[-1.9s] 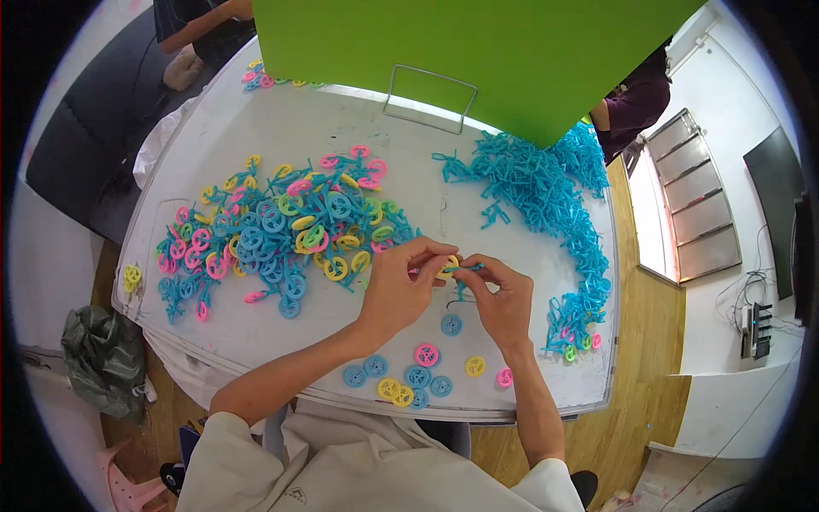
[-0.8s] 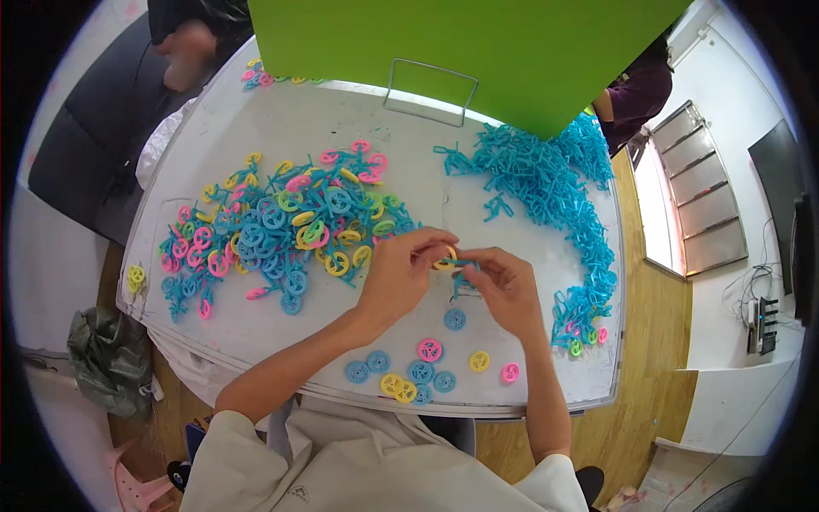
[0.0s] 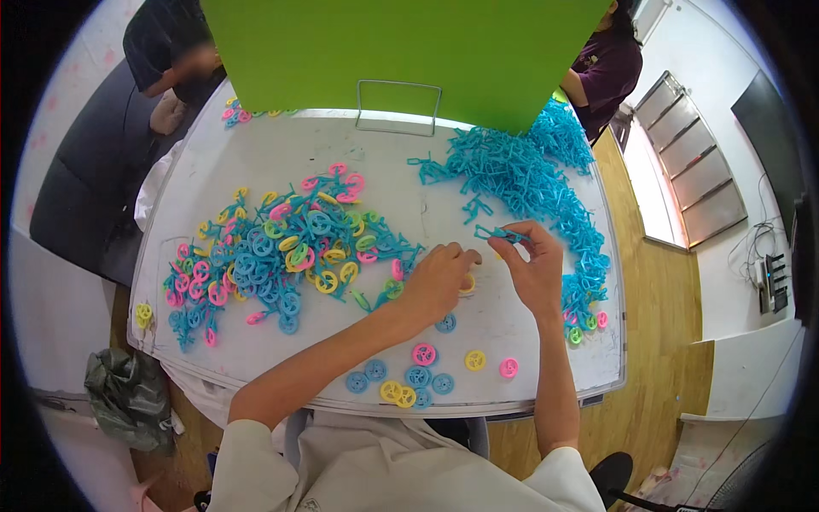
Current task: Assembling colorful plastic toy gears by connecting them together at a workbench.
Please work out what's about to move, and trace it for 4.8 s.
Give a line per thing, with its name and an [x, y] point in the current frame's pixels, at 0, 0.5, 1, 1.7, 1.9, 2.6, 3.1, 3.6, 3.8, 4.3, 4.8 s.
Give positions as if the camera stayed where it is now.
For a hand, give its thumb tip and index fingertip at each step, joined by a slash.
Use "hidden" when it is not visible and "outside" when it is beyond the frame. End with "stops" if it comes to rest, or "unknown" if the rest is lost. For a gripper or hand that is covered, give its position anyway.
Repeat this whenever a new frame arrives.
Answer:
yellow toy wheel: hidden hidden hidden [469, 290] [465, 286] [422, 265] [390, 251] stops
yellow toy wheel: [467, 284] [445, 260] [439, 261] [452, 263] [449, 258] [362, 212] [356, 273] stops
teal toy bicycle frame: [500, 236] [472, 260] [464, 269] [469, 263] [470, 259] [415, 266] [376, 271] hidden hidden hidden hidden
teal toy bicycle frame: [475, 209] [475, 209] [475, 209] [475, 209] [475, 209] [475, 209] [467, 230] [451, 255] [446, 257] [451, 263] [459, 257]
blue toy wheel: [445, 323] [445, 323] [445, 323] [445, 323] [445, 323] [445, 323] [450, 321] [419, 249] [415, 247] [423, 255] [437, 259]
left hand: [466, 282]/[472, 271] [444, 254]/[440, 252] [437, 254]/[432, 251] [435, 255]/[444, 255] [432, 253]/[440, 251] [372, 235]/[383, 213] [449, 323]/[453, 308] [426, 245]/[421, 245] [422, 244]/[417, 245] [424, 259]/[424, 255] [421, 256]/[439, 244]
right hand: [495, 240]/[501, 231] [469, 267]/[474, 255] [465, 276]/[467, 263] [461, 266]/[457, 262] [455, 265]/[454, 262] [477, 239]/[474, 222] [468, 248]/[471, 227] [460, 258]/[465, 247] [452, 265]/[453, 254] [454, 266]/[453, 261] [458, 254]/[450, 260]

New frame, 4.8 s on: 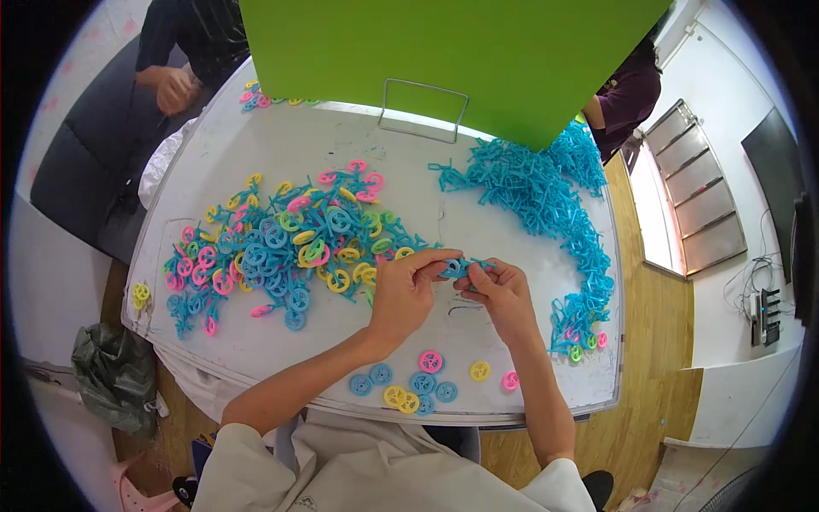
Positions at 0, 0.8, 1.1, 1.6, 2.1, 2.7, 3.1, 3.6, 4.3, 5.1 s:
teal toy bicycle frame: [473, 268] [475, 264] [470, 257] [506, 255] [496, 269] [470, 278] [475, 282] [473, 267] [473, 267] [466, 273]
blue toy wheel: [452, 268] [453, 265] [449, 264] [483, 252] [490, 294] [452, 299] [467, 310] [488, 282] [466, 289] [464, 304]
blue toy wheel: [380, 374] [380, 374] [380, 374] [380, 374] [435, 279] [443, 260] [449, 271] [442, 264] stops
left hand: [435, 263]/[455, 253] [433, 263]/[448, 257] [442, 268]/[445, 261] [389, 365]/[398, 341] [439, 288]/[433, 269] [451, 261]/[442, 257] [455, 276]/[453, 268] [449, 269]/[444, 258] [446, 263]/[452, 249] [443, 272]/[453, 261]
right hand: [473, 264]/[463, 270] [470, 262]/[463, 270] [471, 261]/[474, 252] [506, 245]/[501, 233] [481, 260]/[485, 237] [457, 274]/[464, 248] [457, 284]/[480, 243] [460, 274]/[461, 266] [460, 271]/[460, 261] [455, 278]/[456, 260]

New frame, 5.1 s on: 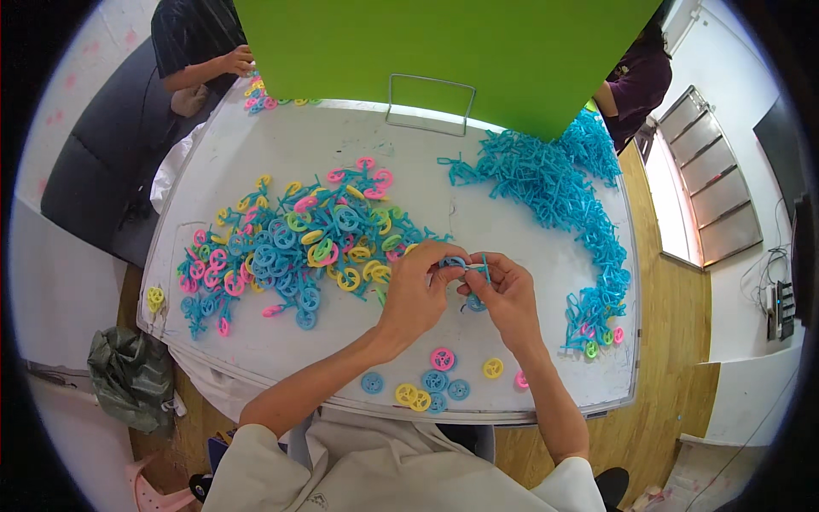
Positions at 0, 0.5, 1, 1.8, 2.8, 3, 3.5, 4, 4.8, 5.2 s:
teal toy bicycle frame: [476, 269] [481, 266] [478, 271] [468, 280] [451, 279] [455, 292] [437, 269] [425, 230] stops
blue toy wheel: [475, 301] [472, 282] [473, 292] [458, 302] [438, 302] [438, 301] [420, 275] hidden hidden hidden
blue toy wheel: [371, 383] [371, 383] [371, 383] [371, 383] [371, 383] [371, 383] [371, 383] [371, 366] [462, 303] [457, 296]
left hand: [453, 268]/[464, 257] [449, 257]/[460, 239] [449, 258]/[456, 253] [444, 259]/[451, 253] [437, 250]/[445, 250] [447, 259]/[457, 252] [385, 371]/[400, 347] [377, 368]/[376, 358] [466, 298]/[462, 290] [461, 285]/[458, 284]
right hand: [465, 275]/[467, 256] [475, 271]/[476, 256] [473, 274]/[474, 265] [464, 268]/[461, 270] [459, 291]/[455, 274] [455, 300]/[455, 281] [444, 283]/[444, 274] [540, 223]/[550, 206] [583, 230]/[584, 225] [595, 221]/[590, 215]

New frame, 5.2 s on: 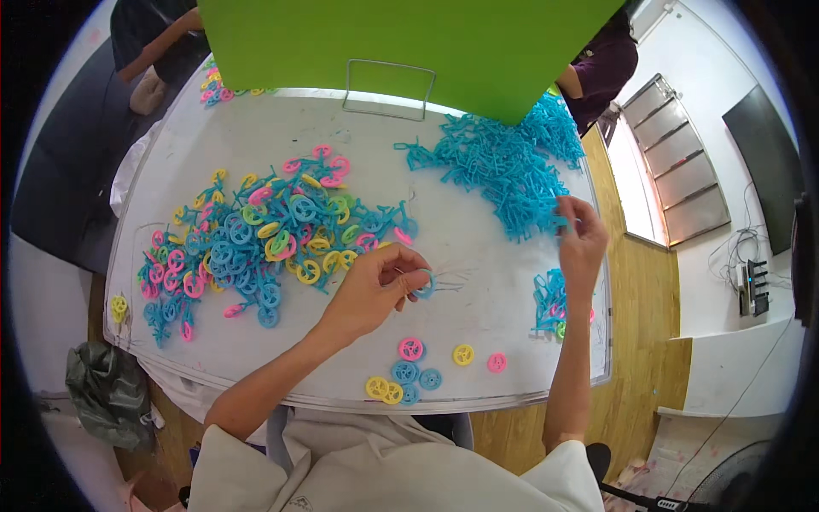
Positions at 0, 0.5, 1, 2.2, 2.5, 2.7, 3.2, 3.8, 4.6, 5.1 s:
blue toy wheel: [424, 284] [418, 264] [419, 265] [405, 256] [403, 256] [407, 249] [415, 254] [411, 258] [475, 258] hidden
teal toy bicycle frame: [558, 220] [449, 282] [436, 291] [446, 259] [443, 259] [443, 265] [436, 265] [428, 275] [459, 235] [438, 259]
blue toy wheel: hidden [405, 372] [405, 372] [405, 372] [405, 372] [405, 372] [405, 372] [405, 372] [411, 369] [410, 258]
left hand: [427, 272]/[423, 271] [419, 259]/[417, 256] [421, 262]/[422, 254] [410, 257]/[405, 251] [405, 257]/[403, 251] [403, 250]/[404, 243] [406, 249]/[416, 236] [403, 245]/[416, 237] [409, 379]/[421, 359] [418, 256]/[408, 247]
right hand: [563, 203]/[558, 197] [435, 262]/[433, 241] [427, 286]/[434, 246] [427, 261]/[427, 250] [422, 259]/[426, 250] [429, 258]/[430, 244] [431, 261]/[431, 252] [430, 269]/[432, 253] [472, 243]/[468, 231] [452, 261]/[451, 254]

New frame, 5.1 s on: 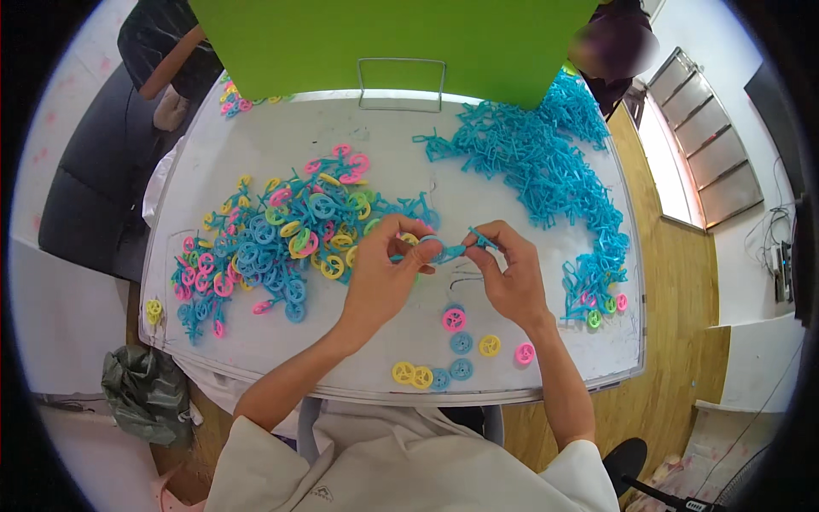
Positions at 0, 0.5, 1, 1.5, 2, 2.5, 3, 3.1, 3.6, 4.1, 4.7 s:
teal toy bicycle frame: [461, 248] [461, 253] [469, 241] [470, 244] [386, 217] [386, 215] [386, 215] [386, 215] [386, 215] hidden hidden
blue toy wheel: [430, 248] [435, 258] [442, 247] [442, 248] [376, 215] [364, 217] stops
pink toy wheel: [453, 320] [453, 320] [453, 320] [453, 320] [453, 320] [453, 320] [450, 318] [450, 317] [441, 265] [424, 255] [415, 251]
blue toy wheel: hidden hidden hidden hidden hidden hidden hidden [449, 312] [459, 297] stops
teal toy bicycle frame: hidden hidden hidden hidden hidden [557, 199] [525, 226] [521, 223] [481, 242] [471, 248] [464, 248]
left hand: [435, 245]/[426, 237] [428, 240]/[420, 241] [428, 244]/[440, 236] [430, 246]/[441, 235] [365, 214]/[379, 201] [463, 313]/[467, 300] [458, 319]/[460, 308] [458, 324]/[460, 312] [455, 269]/[450, 262] [439, 250]/[433, 248] [429, 246]/[421, 247]
right hand: [472, 249]/[470, 242] [459, 258]/[460, 253] [465, 243]/[463, 247] [466, 242]/[464, 246] [520, 218]/[526, 207] [559, 199]/[555, 196] [526, 207]/[523, 198] [522, 209]/[519, 203] [480, 236]/[486, 211] [457, 254]/[460, 230] [450, 253]/[452, 238]

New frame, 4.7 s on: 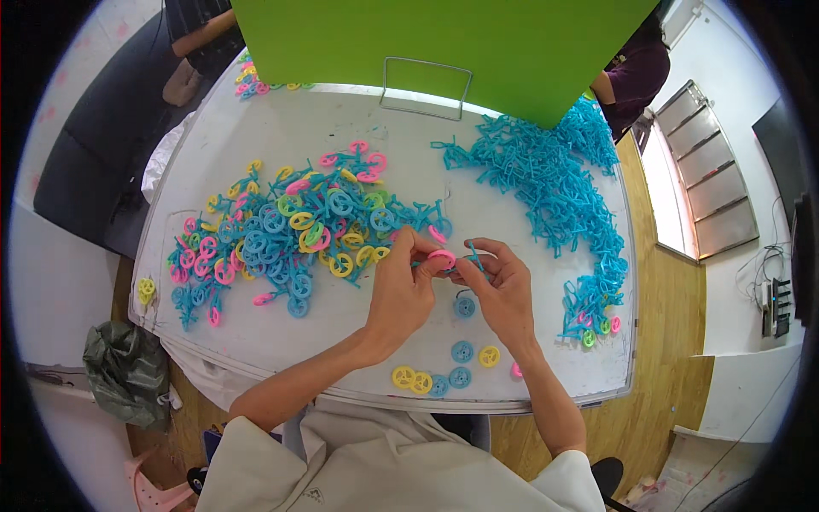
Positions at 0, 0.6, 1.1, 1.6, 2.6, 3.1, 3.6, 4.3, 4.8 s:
teal toy bicycle frame: [475, 259] [471, 271] [465, 275] [454, 278] [492, 244] [477, 264] [488, 254] [479, 255] [431, 223]
pink toy wheel: [516, 370] [516, 370] [516, 370] [516, 370] [457, 239] [448, 251] [462, 251] [455, 255] hidden
left hand: [441, 254]/[432, 254] [444, 252]/[449, 245] [441, 250]/[445, 242] [436, 244]/[443, 241] [465, 241]/[460, 240] [453, 243]/[447, 246] [452, 246]/[467, 235] [441, 247]/[460, 238] [411, 221]/[423, 210]
right hand: [460, 263]/[463, 248] [462, 267]/[467, 254] [460, 259]/[463, 256] [469, 283]/[463, 258] [501, 251]/[501, 245] [488, 269]/[480, 258] [483, 257]/[478, 254] [478, 257]/[477, 257] [525, 233]/[528, 222]

